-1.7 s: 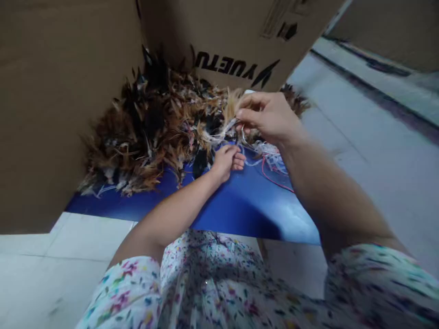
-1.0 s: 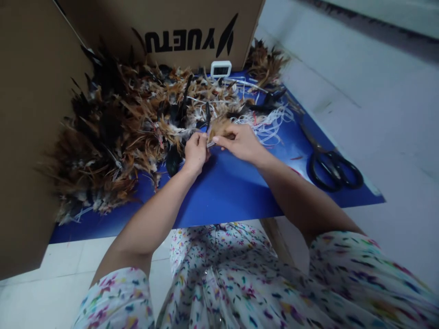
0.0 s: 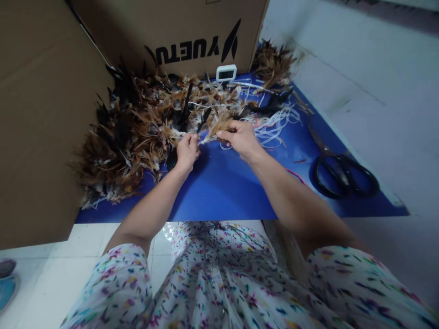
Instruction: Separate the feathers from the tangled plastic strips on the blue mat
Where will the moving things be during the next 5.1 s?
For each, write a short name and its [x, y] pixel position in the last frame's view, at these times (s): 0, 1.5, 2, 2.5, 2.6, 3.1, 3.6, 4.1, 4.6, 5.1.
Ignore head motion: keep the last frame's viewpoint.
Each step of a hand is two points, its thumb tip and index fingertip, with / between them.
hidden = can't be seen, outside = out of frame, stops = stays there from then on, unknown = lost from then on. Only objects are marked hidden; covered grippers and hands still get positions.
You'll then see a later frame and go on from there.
black and brown feather bunch: [203, 122] hidden [158, 126] [173, 122] [178, 120] [193, 130] [192, 131] [208, 131] [203, 127] [210, 136]
small brown feather tuft: hidden hidden hidden hidden hidden hidden hidden [207, 147] [220, 137] [225, 139]
right hand: [215, 134]/[219, 135] [217, 130]/[215, 135] [209, 143]/[207, 148] [209, 146]/[204, 147] [209, 145]/[204, 140] [203, 150]/[197, 142] [206, 155]/[203, 157] [200, 151]/[209, 150] [215, 140]/[224, 144] [215, 143]/[222, 142]

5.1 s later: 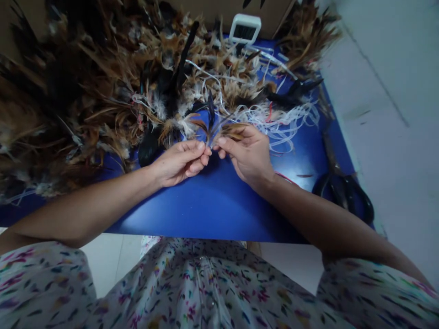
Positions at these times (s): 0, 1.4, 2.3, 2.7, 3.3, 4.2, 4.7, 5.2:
black and brown feather bunch: [209, 123] [217, 127] [220, 127] [221, 126] [226, 129] [220, 129] [215, 129] [214, 127]
small brown feather tuft: [231, 133] [227, 140] [230, 142] [228, 142] [231, 143] [232, 146] [231, 146] [229, 146]
left hand: [211, 143]/[207, 154] [216, 147]/[209, 159] [216, 150]/[209, 160] [216, 146]/[208, 154] [218, 152]/[210, 160] [219, 151]/[211, 163] [219, 151]/[211, 162] [218, 150]/[209, 159]
right hand: [216, 139]/[224, 135] [212, 150]/[221, 142] [211, 148]/[218, 146] [212, 151]/[222, 148] [211, 151]/[224, 146] [211, 151]/[218, 145] [208, 154]/[216, 146] [208, 153]/[217, 140]

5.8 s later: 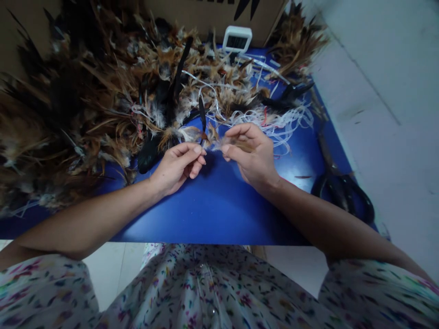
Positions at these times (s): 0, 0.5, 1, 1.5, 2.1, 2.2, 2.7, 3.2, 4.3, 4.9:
black and brown feather bunch: [203, 122] [210, 132] [215, 135] [218, 136] [218, 135] [214, 137] [213, 131] [220, 135] [219, 134] [225, 136]
small brown feather tuft: [234, 144] [222, 145] [222, 154] hidden hidden hidden hidden hidden hidden hidden
small grey-brown feather: hidden hidden hidden [222, 167] [211, 190] stops
left hand: [208, 148]/[204, 154] [212, 154]/[208, 161] [216, 160]/[210, 165] [219, 163]/[209, 170] [217, 159]/[209, 164] [214, 156]/[208, 163] [211, 152]/[205, 160] [215, 155]/[207, 167] stops
right hand: [219, 146]/[226, 136] [219, 148]/[224, 145] [223, 147]/[222, 157] [222, 153]/[218, 161] [214, 155]/[217, 146] [210, 157]/[218, 138] [213, 147]/[219, 148] [210, 150]/[217, 154] [204, 159]/[213, 158] [210, 154]/[210, 156]

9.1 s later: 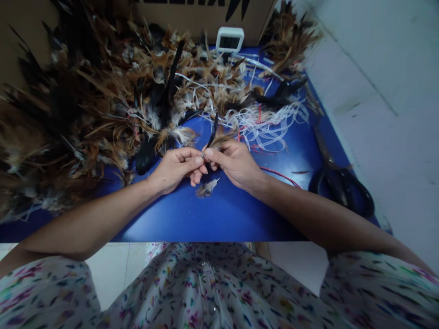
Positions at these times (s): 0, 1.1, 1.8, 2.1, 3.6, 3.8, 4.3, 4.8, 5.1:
black and brown feather bunch: [215, 134] [216, 136] [217, 139] [214, 136] [202, 129] [194, 130] [188, 128] [187, 125] [195, 132]
small grey-brown feather: [207, 188] [207, 188] [207, 188] [207, 188] [207, 188] [207, 188] [206, 189] [220, 158] [220, 151]
left hand: [210, 160]/[205, 164] [209, 160]/[203, 167] [209, 158]/[207, 166] [208, 157]/[204, 165] [206, 156]/[201, 160] [204, 150]/[197, 156] [199, 155]/[193, 158] [197, 149]/[192, 159] [202, 161]/[195, 167]
right hand: [203, 152]/[207, 159] [204, 157]/[206, 158] [204, 157]/[208, 162] [202, 158]/[207, 156] [205, 151]/[206, 143] [212, 175]/[212, 172] [218, 182]/[217, 186] [220, 170]/[224, 159] [209, 160]/[217, 150]

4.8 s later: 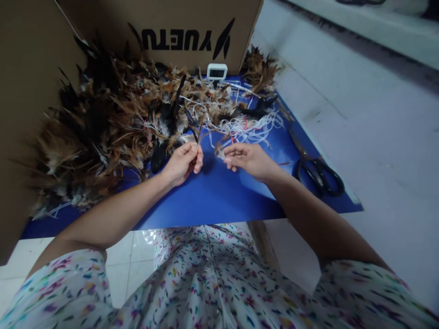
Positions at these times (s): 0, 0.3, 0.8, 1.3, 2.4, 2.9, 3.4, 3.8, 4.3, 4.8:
black and brown feather bunch: [195, 128] [202, 132] [211, 138] [209, 140] [209, 142] [210, 139] [184, 109] [156, 98] [141, 98] [145, 99]
small grey-brown feather: [220, 151] [222, 139] [224, 149] [223, 151] [226, 152] [226, 146] hidden hidden hidden hidden
left hand: [204, 144]/[199, 154] [208, 151]/[202, 160] [211, 160]/[205, 168] [212, 161]/[206, 170] [212, 161]/[206, 170] [209, 155]/[203, 163] [191, 122]/[185, 137] [161, 113]/[163, 127] [147, 114]/[151, 126] [149, 113]/[152, 123]
right hand: [221, 162]/[223, 156] [214, 148]/[218, 145] [211, 155]/[214, 149] [209, 159]/[214, 153] [209, 160]/[212, 157] [210, 158]/[212, 150] [203, 177]/[199, 179] [202, 174]/[198, 176] [182, 165]/[184, 165] [180, 160]/[181, 161]

